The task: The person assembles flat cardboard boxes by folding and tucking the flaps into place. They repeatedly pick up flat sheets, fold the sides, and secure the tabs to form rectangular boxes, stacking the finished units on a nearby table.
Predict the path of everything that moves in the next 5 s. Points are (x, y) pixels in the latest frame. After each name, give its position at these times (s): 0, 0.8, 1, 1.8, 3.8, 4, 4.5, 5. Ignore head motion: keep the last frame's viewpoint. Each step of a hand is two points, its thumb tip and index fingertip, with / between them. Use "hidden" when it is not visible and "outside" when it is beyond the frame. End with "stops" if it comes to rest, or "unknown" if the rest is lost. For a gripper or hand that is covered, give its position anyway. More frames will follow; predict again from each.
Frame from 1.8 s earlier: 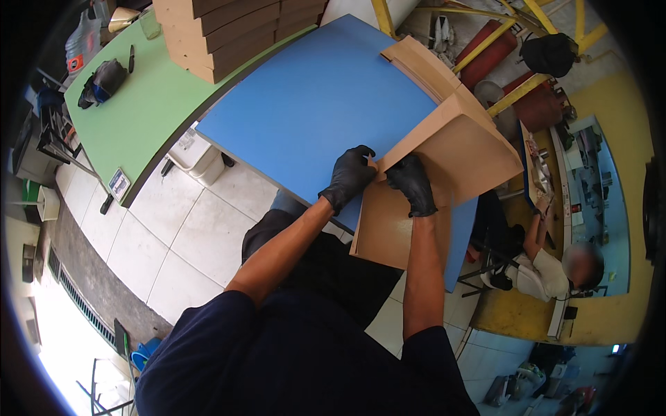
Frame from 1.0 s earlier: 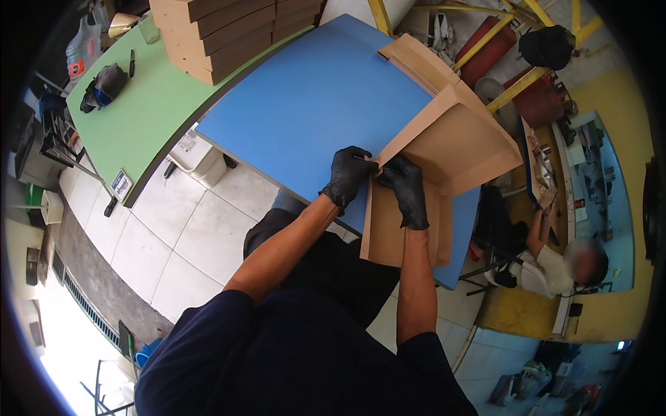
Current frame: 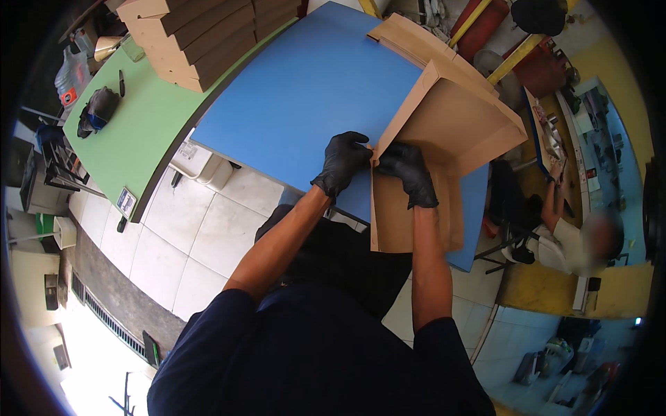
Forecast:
brown cardboard clamshell box: (437, 158) (421, 167) (408, 157) (399, 178) outside outside outside outside
left hand: (371, 152)/(367, 140) (376, 158)/(370, 116) (374, 136)/(380, 116) (336, 198)/(334, 168) (99, 21)/(87, 18) (99, 4)/(99, 9) (103, 12)/(118, 1) (123, 14)/(114, 22)
right hand: (382, 158)/(377, 157) (463, 175)/(464, 180) (460, 168)/(463, 163) (419, 241)/(447, 214) (409, 209)/(429, 185) (406, 207)/(426, 187) stops

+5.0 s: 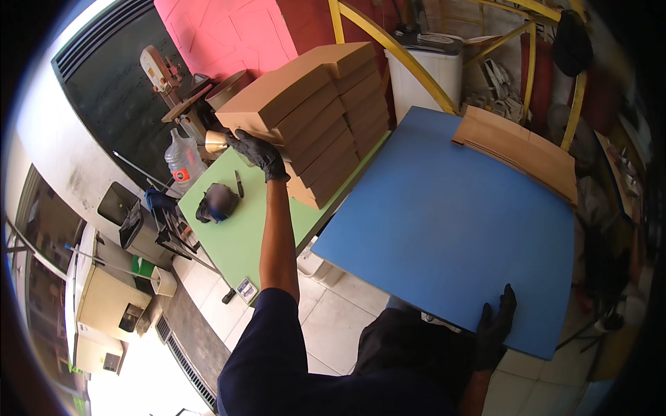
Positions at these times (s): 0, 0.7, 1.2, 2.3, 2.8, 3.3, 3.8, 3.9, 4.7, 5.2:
brown die-cut cardboard box blank: (518, 148) (518, 148) (518, 148) (519, 146) (525, 189) (489, 286) (528, 268) (536, 277) (520, 313) (496, 338)
left hand: (235, 131)/(227, 133) (285, 124)/(237, 108) (420, 237)/(411, 213) (416, 243)/(411, 218) (398, 216)/(392, 206) (372, 206)/(376, 203) (544, 203)/(538, 152) (562, 190)/(559, 145) (540, 188)/(544, 161) (538, 282)/(517, 284)
right hand: (493, 306)/(509, 286) (487, 306)/(505, 288) (535, 221)/(544, 209) (554, 158)/(551, 154) (563, 233)/(561, 224) (564, 308)/(568, 303) (618, 226)/(623, 211) (629, 221)/(634, 205) (570, 261)/(572, 241) (546, 297)/(554, 284)

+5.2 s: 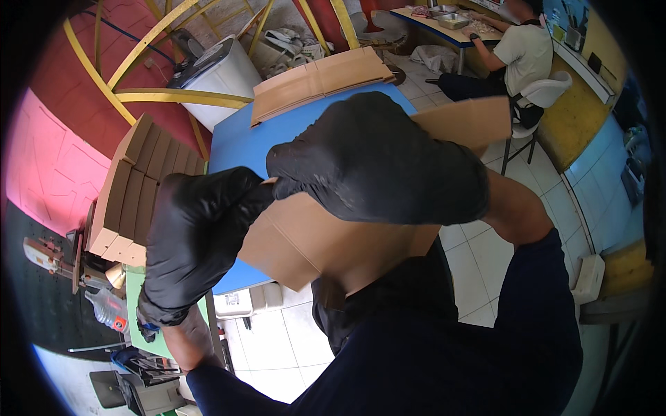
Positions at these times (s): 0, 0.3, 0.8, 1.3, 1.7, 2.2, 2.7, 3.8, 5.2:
brown die-cut cardboard box blank: (349, 244) (311, 231) (313, 236) (298, 227) (317, 188) (318, 180) (317, 186) (306, 189) (308, 180)
left hand: (266, 189)/(250, 208) (227, 221)/(214, 222) (186, 240)/(178, 239) (171, 223)/(176, 213) (222, 217)/(219, 177) (236, 163)/(229, 150) (223, 150)/(230, 154) (213, 174)/(226, 171) (257, 197)/(261, 194)
right hand: (303, 187)/(292, 173) (333, 163)/(323, 153) (371, 156)/(371, 137) (394, 124)/(369, 96) (380, 70)/(378, 40) (394, 59)/(386, 31) (368, 93)/(342, 69) (371, 99)/(351, 91) (359, 131)/(352, 128)

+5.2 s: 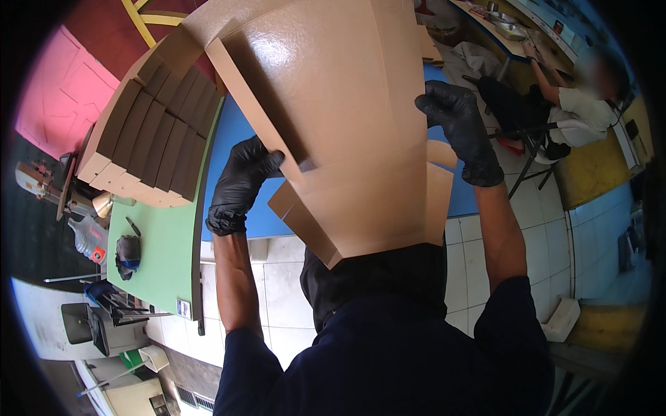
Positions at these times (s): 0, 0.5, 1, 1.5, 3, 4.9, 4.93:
brown die-cut cardboard box blank: (349, 140) (350, 142) (349, 137) (367, 198) (364, 202) (363, 172) (362, 168)
left hand: (282, 144)/(285, 142) (270, 133)/(278, 127) (293, 141)/(295, 140) (309, 182)/(319, 188) (327, 257)/(332, 257) (372, 285)/(374, 267) (375, 286)/(377, 268)
right hand: (414, 105)/(407, 99) (416, 106)/(412, 93) (420, 116)/(410, 101) (412, 154)/(402, 157) (415, 241)/(414, 230) (422, 246)/(424, 232) (424, 245)/(425, 232)

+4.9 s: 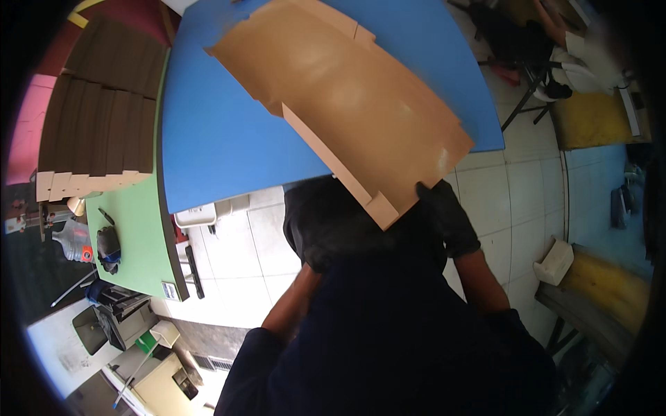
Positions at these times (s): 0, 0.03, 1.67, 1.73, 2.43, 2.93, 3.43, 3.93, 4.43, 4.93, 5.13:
brown die-cut cardboard box blank: (341, 99) (340, 94) (380, 105) (377, 99) (389, 169) (355, 174) (325, 156) (323, 134) (287, 77) (314, 123) (319, 117)
left hand: (364, 234)/(364, 210) (367, 236)/(367, 212) (207, 43)/(221, 31) (216, 37)/(230, 27) (256, 77)/(258, 41) (236, 86)/(221, 82) (197, 93)/(172, 95) (145, 73)/(135, 72) (136, 141)/(138, 138) (348, 179)/(349, 150) (397, 177)/(401, 164)
right hand: (419, 185)/(420, 167) (422, 184)/(422, 167) (520, 25)/(524, 3) (515, 22)/outside (317, 51)/(308, 37) (345, 57)/(322, 45) (409, 52)/(410, 29) (479, 36)/outside (460, 114)/(462, 65) (444, 201)/(447, 157) (446, 175)/(451, 158)

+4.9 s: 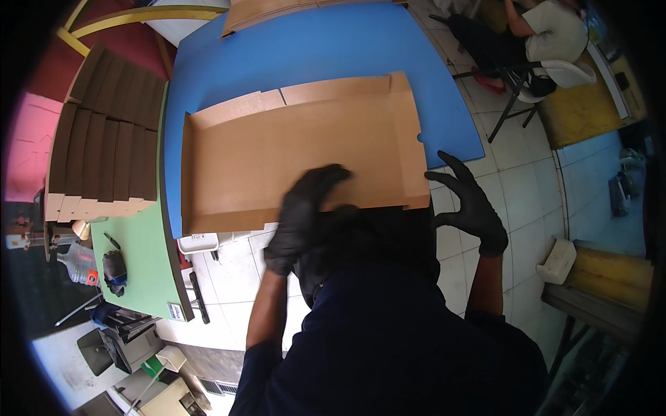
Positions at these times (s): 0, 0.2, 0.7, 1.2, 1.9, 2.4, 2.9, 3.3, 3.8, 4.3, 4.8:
brown die-cut cardboard box blank: (302, 154) (307, 148) (301, 139) (309, 127) (309, 123) (304, 127) (319, 138) (320, 93) (310, 100) (315, 99) (318, 102)
left hand: (337, 203)/(336, 176) (383, 197)/(386, 185) (408, 154)/(403, 143) (413, 147)/(408, 147) (408, 134)/(406, 135) (408, 138)/(405, 137) (375, 226)/(385, 223) (369, 202)/(367, 191) (354, 175)/(343, 181) (353, 174)/(343, 175) (344, 174)/(339, 175)
right hand: (431, 216)/(429, 173) (431, 191)/(434, 174) (428, 159)/(427, 129) (406, 156)/(420, 141) (413, 151)/(421, 143) (437, 155)/(438, 144) (432, 147)/(435, 128) (380, 174)/(387, 173) (368, 180)/(374, 167) (359, 177)/(362, 160) (354, 175)/(361, 158)

